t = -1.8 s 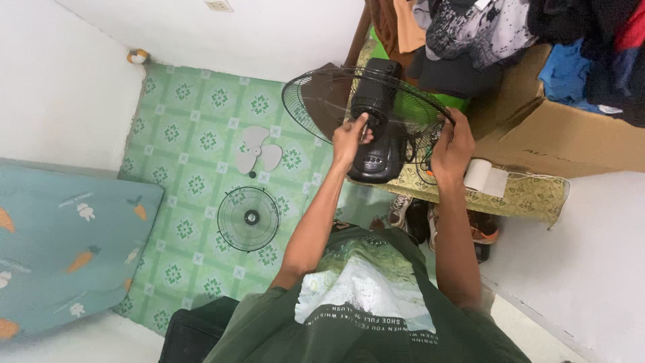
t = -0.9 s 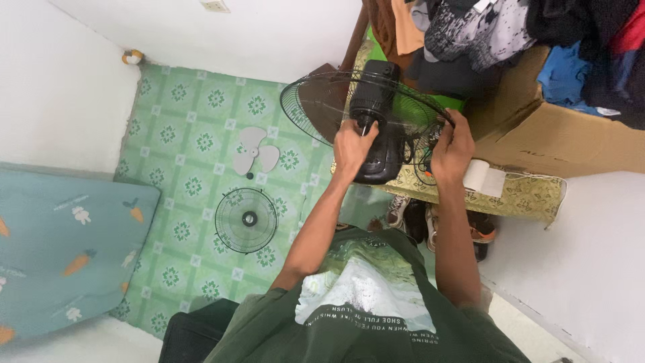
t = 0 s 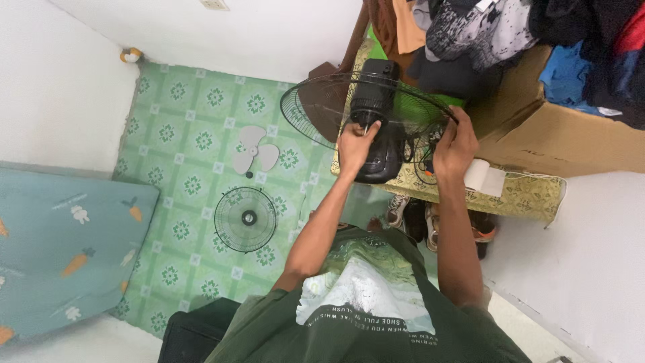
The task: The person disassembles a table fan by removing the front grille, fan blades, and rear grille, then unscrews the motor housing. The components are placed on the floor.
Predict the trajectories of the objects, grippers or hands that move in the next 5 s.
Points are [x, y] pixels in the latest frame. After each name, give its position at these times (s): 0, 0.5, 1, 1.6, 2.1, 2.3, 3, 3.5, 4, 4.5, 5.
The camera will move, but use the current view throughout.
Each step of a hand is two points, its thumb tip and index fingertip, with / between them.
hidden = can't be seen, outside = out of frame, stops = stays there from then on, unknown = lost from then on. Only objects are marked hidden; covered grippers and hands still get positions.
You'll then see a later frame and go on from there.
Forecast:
left hand: [377, 125]/[362, 133] [382, 126]/[356, 123] [379, 122]/[361, 131] [380, 124]/[355, 125] [359, 118]/[379, 132] [370, 120]/[363, 129] [357, 121]/[370, 131] [359, 123]/[351, 124] [371, 122]/[363, 134] [374, 131]/[348, 122] [365, 123]/[366, 135]

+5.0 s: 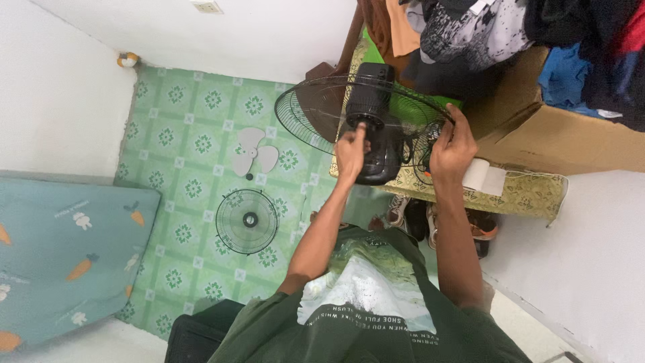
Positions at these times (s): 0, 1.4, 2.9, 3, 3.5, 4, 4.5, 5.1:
left hand: [363, 125]/[364, 137] [375, 136]/[355, 120] [355, 129]/[342, 123] [370, 135]/[347, 123] [374, 134]/[352, 130] [378, 139]/[351, 126] [368, 130]/[354, 133] [372, 138]/[360, 120]

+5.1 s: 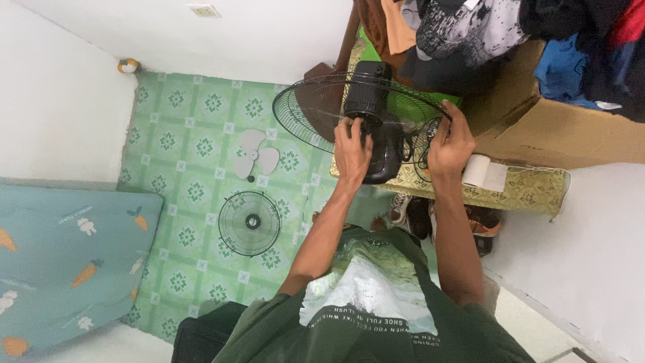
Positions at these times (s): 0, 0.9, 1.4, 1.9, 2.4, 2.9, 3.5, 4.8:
black plastic ring nut: [364, 129] [366, 132] [364, 131] [364, 132] [362, 132] [362, 134] [356, 156] [315, 175]
black wire rear fan grille: [362, 115] [363, 117] [364, 117] [363, 115] [362, 117] [362, 116] [362, 116] [374, 126]
left hand: [370, 135]/[358, 117] [371, 135]/[357, 117] [353, 124]/[350, 124] [375, 133]/[354, 119] [349, 125]/[356, 136] [373, 132]/[354, 130] [348, 146]/[356, 155] [305, 176]/[329, 180]
right hand: [448, 117]/[449, 101] [448, 117]/[449, 102] [449, 116]/[451, 101] [448, 117]/[449, 102] [449, 116]/[449, 101] [448, 116]/[448, 100] [447, 115]/[449, 99] [373, 177]/[374, 167]

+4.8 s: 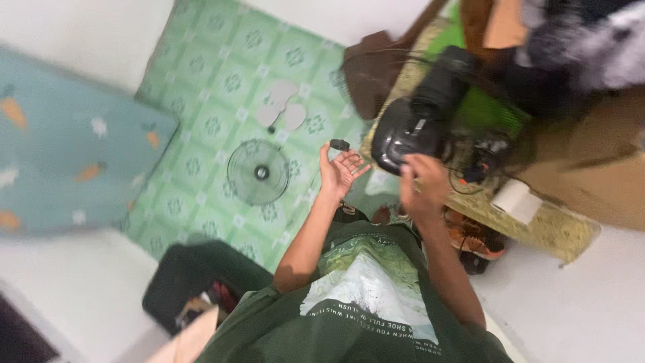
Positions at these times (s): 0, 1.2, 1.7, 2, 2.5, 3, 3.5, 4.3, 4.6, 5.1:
black plastic ring nut: [340, 145] [287, 113] [307, 131] [312, 140] [317, 147] [231, 134] stops
left hand: [327, 142]/[351, 153] [265, 139]/[281, 150] [295, 155]/[302, 159] [308, 169]/[312, 172] [304, 171]/[307, 173] [310, 170]/[313, 173] [305, 151]/[310, 152] [355, 106]/[361, 102] [371, 96]/[373, 88] [360, 99]/[357, 94]
right hand: [405, 165]/[410, 155] [290, 113]/[290, 115] [310, 131]/[312, 132] [314, 138]/[316, 138] [319, 146]/[319, 147] [322, 163]/[323, 165] [346, 153]/[348, 151] [409, 123]/[412, 115] [418, 120]/[420, 112] [442, 119]/[462, 114]

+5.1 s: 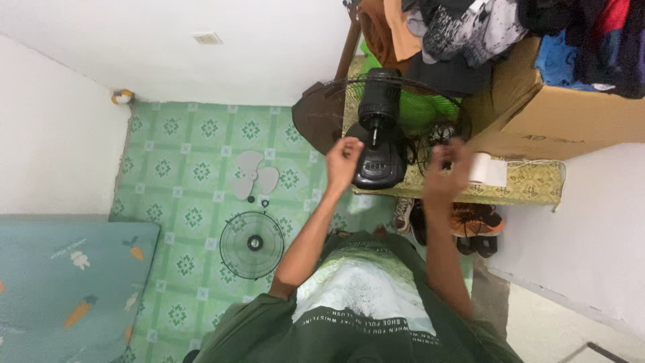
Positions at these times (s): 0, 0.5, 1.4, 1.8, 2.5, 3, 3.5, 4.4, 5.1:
black wire rear fan grille: [382, 115] [382, 115] [389, 125] [392, 140] [330, 178] [263, 187] [244, 198] [225, 172] [246, 165]
left hand: [359, 144]/[355, 140] [387, 140]/[379, 134] [382, 130]/[388, 138] [353, 169]/[357, 168] [225, 215]/[248, 194] [170, 244]/[190, 221] [175, 234]/[181, 217] [183, 225]/[181, 215] [251, 202]/[257, 206]
right hand: [437, 149]/[452, 141] [467, 117]/[501, 92] [461, 132]/[459, 123] [469, 149]/[468, 143] [412, 164]/[408, 157] [355, 155]/[345, 149] [313, 140]/[313, 142] [312, 143]/[310, 138] [334, 177]/[336, 176]

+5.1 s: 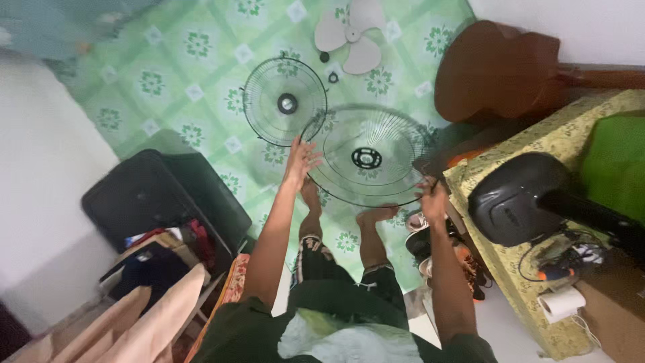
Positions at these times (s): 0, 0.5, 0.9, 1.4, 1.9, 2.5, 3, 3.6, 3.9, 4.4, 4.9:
black wire rear fan grille: [367, 155] [364, 98] [357, 103] [363, 122] stops
black table fan body with motor and base: [549, 205] [549, 205] [549, 205] [549, 205] [549, 205] [549, 205] [549, 205] [549, 205] [586, 129] [571, 108] [602, 113]
left hand: [303, 140]/[300, 136] [329, 170]/[334, 169] [335, 167]/[339, 166] [337, 173]/[340, 171] [348, 157]/[358, 150] [458, 265]/[472, 245] [554, 296]/[570, 275] outside outside outside outside
right hand: [427, 181]/[426, 177] [380, 158]/[385, 154] [376, 149]/[377, 147] [379, 155]/[375, 159] [414, 175]/[408, 164] [501, 295]/[496, 266] [579, 336]/[574, 305] outside outside outside outside

